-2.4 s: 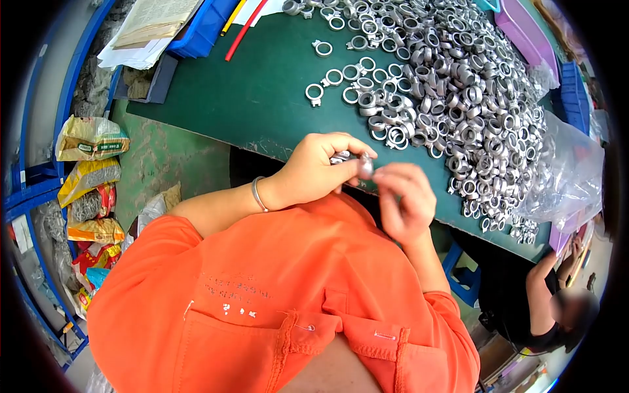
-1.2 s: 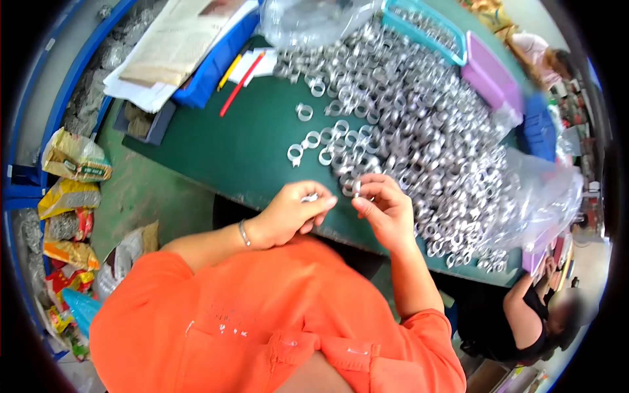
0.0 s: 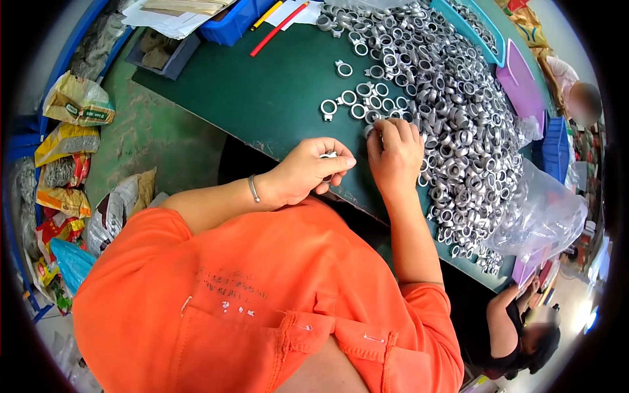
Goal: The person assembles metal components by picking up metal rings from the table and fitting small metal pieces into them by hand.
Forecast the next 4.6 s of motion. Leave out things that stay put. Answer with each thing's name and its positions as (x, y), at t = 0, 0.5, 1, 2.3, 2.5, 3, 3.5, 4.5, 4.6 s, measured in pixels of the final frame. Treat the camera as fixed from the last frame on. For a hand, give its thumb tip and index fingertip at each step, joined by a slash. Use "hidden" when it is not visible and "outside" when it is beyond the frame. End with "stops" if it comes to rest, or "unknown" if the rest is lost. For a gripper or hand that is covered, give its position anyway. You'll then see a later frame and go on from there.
handful of metal rings: (329, 157) (329, 167) (332, 167) (340, 175) (337, 180) (339, 171) (336, 184) hidden hidden
silver metal ring: (372, 132) (360, 166) (364, 172) hidden hidden hidden hidden hidden hidden
silver metal ring: hidden hidden hidden (372, 176) (372, 179) (372, 183) (356, 184) hidden hidden
silver metal ring: hidden hidden hidden (387, 148) (387, 148) (387, 148) (387, 148) (380, 185) (377, 187)
left hand: (353, 160)/(350, 163) (352, 181)/(351, 172) (354, 181)/(356, 169) (361, 190)/(363, 182) (357, 195)/(362, 187) (362, 182)/(360, 176) (347, 151)/(367, 171) (311, 191)/(315, 186) (302, 206)/(304, 198)
right hand: (378, 132)/(379, 122) (371, 169)/(368, 152) (357, 184)/(372, 165) (369, 183)/(374, 176) (367, 189)/(370, 169) (362, 186)/(382, 174) (352, 200)/(365, 186) (375, 195)/(380, 189) (373, 199)/(388, 189)

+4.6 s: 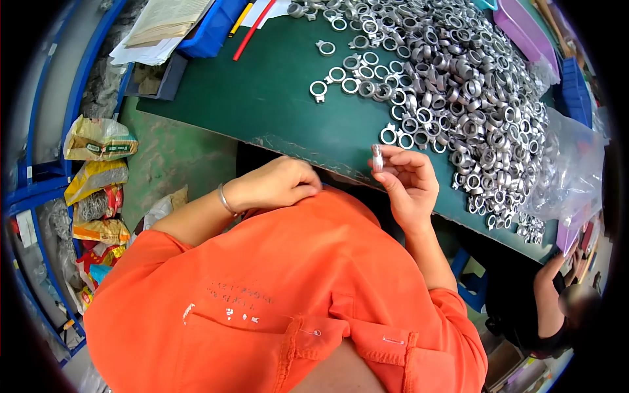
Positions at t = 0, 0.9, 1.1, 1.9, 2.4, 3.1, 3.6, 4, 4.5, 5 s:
silver metal ring: (377, 159) (332, 156) (333, 143) (336, 153) hidden hidden hidden hidden hidden hidden
silver metal ring: (388, 137) (389, 136) (376, 146) (375, 157) hidden hidden hidden hidden hidden hidden
silver metal ring: hidden hidden (406, 138) (406, 138) (382, 146) (376, 154) (338, 161) hidden hidden hidden
silver metal ring: hidden hidden hidden hidden hidden hidden (408, 125) (376, 136) (368, 139) (377, 147)
left hand: (311, 194)/(313, 186) (344, 140)/(355, 144) (359, 149)/(363, 152) (367, 161)/(372, 157) (363, 152)/(365, 156) (365, 162)/(367, 155) (356, 146)/(355, 152) (367, 143)/(367, 141) (358, 135)/(364, 146) (365, 155)/(367, 152)
right hand: (378, 174)/(391, 159) (387, 146)/(391, 139) (376, 159)/(381, 153) (374, 162)/(383, 145) (383, 159)/(387, 155) (385, 152)/(382, 140) (416, 124)/(422, 122) (380, 140)/(381, 134) (383, 138)/(374, 135) (391, 138)/(372, 136)

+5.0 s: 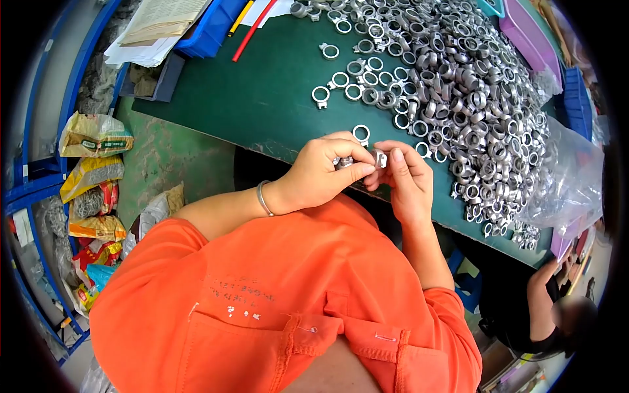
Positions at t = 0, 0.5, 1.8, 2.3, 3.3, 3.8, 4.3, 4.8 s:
silver metal ring: (380, 159) (332, 168) hidden hidden hidden hidden hidden hidden
silver metal ring: (361, 134) (359, 134) (363, 153) hidden hidden hidden hidden hidden
handful of metal rings: (343, 161) (326, 160) (336, 150) (293, 195) hidden hidden hidden hidden
silver metal ring: hidden hidden hidden (413, 130) (373, 148) (380, 156) (381, 145) hidden
left hand: (368, 167)/(370, 164) (342, 142)/(346, 149) (362, 164)/(365, 150) (304, 184)/(310, 187) (366, 165)/(368, 156) (369, 164)/(371, 158) (350, 136)/(353, 122) (340, 132)/(342, 122)
right hand: (395, 150)/(375, 147) (365, 145)/(368, 136) (360, 170)/(373, 154) (405, 128)/(414, 128) (376, 163)/(382, 155) (389, 148)/(377, 138) (384, 141)/(383, 129) (499, 19)/(492, 12)

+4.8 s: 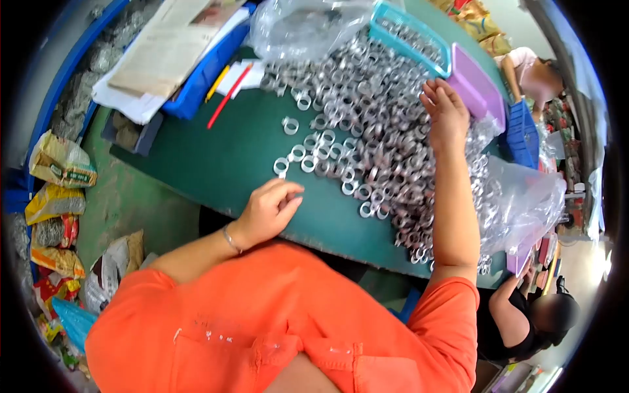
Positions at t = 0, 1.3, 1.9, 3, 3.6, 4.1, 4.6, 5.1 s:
silver metal ring: hidden hidden (308, 185) (336, 221) (308, 210) (299, 215) (300, 213) hidden
silver metal ring: hidden hidden hidden (338, 200) (337, 199) (330, 215) (330, 216) hidden
left hand: (297, 199)/(299, 191) (298, 197)/(300, 194) (307, 201)/(310, 185) (322, 225)/(325, 217) (313, 211)/(320, 202) (323, 222)/(323, 219) (321, 217)/(328, 211) (311, 206)/(310, 210)
right hand: (440, 88)/(435, 81) (371, 100)/(366, 92) (370, 209)/(372, 204) (345, 225)/(344, 210) (343, 207)/(341, 201) (333, 225)/(331, 222) (334, 223)/(336, 212) (324, 214)/(326, 204)

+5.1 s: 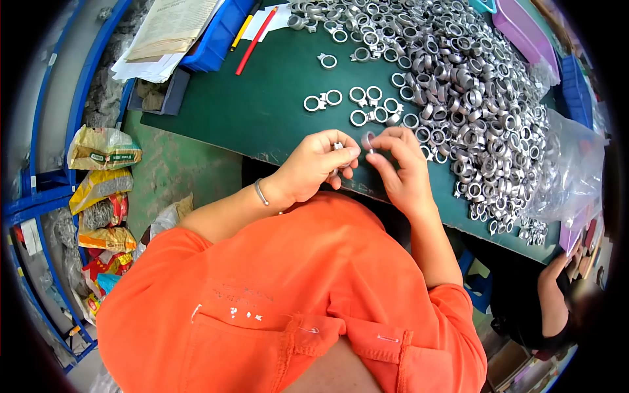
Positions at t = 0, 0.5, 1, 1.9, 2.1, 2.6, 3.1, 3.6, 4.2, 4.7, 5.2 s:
silver metal ring: (369, 141) (373, 154) (377, 157) hidden hidden hidden hidden hidden hidden hidden hidden
silver metal ring: (394, 119) (394, 119) (394, 119) (375, 157) (372, 152) (377, 164) hidden hidden hidden hidden hidden
silver metal ring: (358, 118) (358, 118) (358, 118) (358, 118) (358, 118) (358, 118) (357, 120) (364, 155) (370, 159) hidden hidden
handful of metal rings: (336, 155) (338, 156) (338, 161) (337, 159) (340, 163) (335, 163) (329, 163) (333, 162) (337, 160) (291, 196) hidden
silver metal ring: (380, 115) (380, 115) (380, 115) (380, 115) (380, 115) (380, 115) (380, 115) (380, 115) (380, 115) (378, 116) (382, 156)
left hand: (356, 145)/(356, 150) (363, 165)/(364, 163) (365, 163)/(369, 159) (362, 145)/(359, 151) (367, 161)/(367, 163) (365, 174)/(369, 168) (347, 145)/(351, 149) (356, 158)/(358, 161) (359, 170)/(359, 158) (301, 178)/(309, 186) (327, 133)/(343, 135)
right hand: (373, 156)/(374, 143) (380, 159)/(383, 151) (373, 171)/(390, 141) (382, 155)/(378, 141) (383, 156)/(388, 146) (391, 152)/(375, 150) (357, 136)/(362, 131) (364, 167)/(369, 160) (373, 172)/(379, 147) (395, 131)/(386, 119) (384, 170)/(390, 161)

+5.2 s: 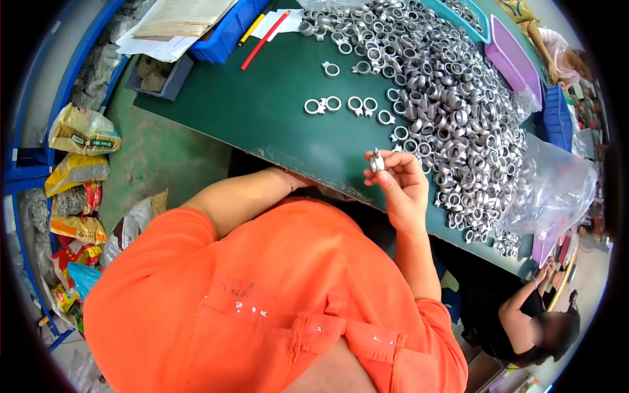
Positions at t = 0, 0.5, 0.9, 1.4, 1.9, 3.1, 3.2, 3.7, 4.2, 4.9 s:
silver metal ring: (376, 161) (373, 164) (365, 166) (365, 156) hidden hidden hidden hidden hidden hidden
silver metal ring: (385, 117) (385, 117) (385, 117) (385, 117) (385, 117) (370, 159) (371, 161) (353, 161) hidden hidden
silver metal ring: (371, 104) (371, 104) (371, 104) (371, 104) (371, 104) (371, 104) (371, 104) (371, 104) (364, 136) (366, 157)
left hand: (320, 138)/(335, 141) (301, 197)/(299, 197) (360, 176)/(361, 165) (357, 163)/(353, 156) (341, 136)/(343, 134) (357, 167)/(360, 160) (358, 169)/(362, 163) (342, 136)/(361, 148) (349, 146)/(348, 149) (357, 168)/(357, 161)
right hand: (378, 173)/(384, 165) (370, 176)/(387, 159) (365, 177)/(380, 157) (359, 172)/(366, 152) (462, 48)/(462, 39) (380, 153)/(371, 144) (377, 158)/(367, 147) (352, 169)/(359, 157) (362, 145)/(372, 139) (384, 152)/(378, 143)

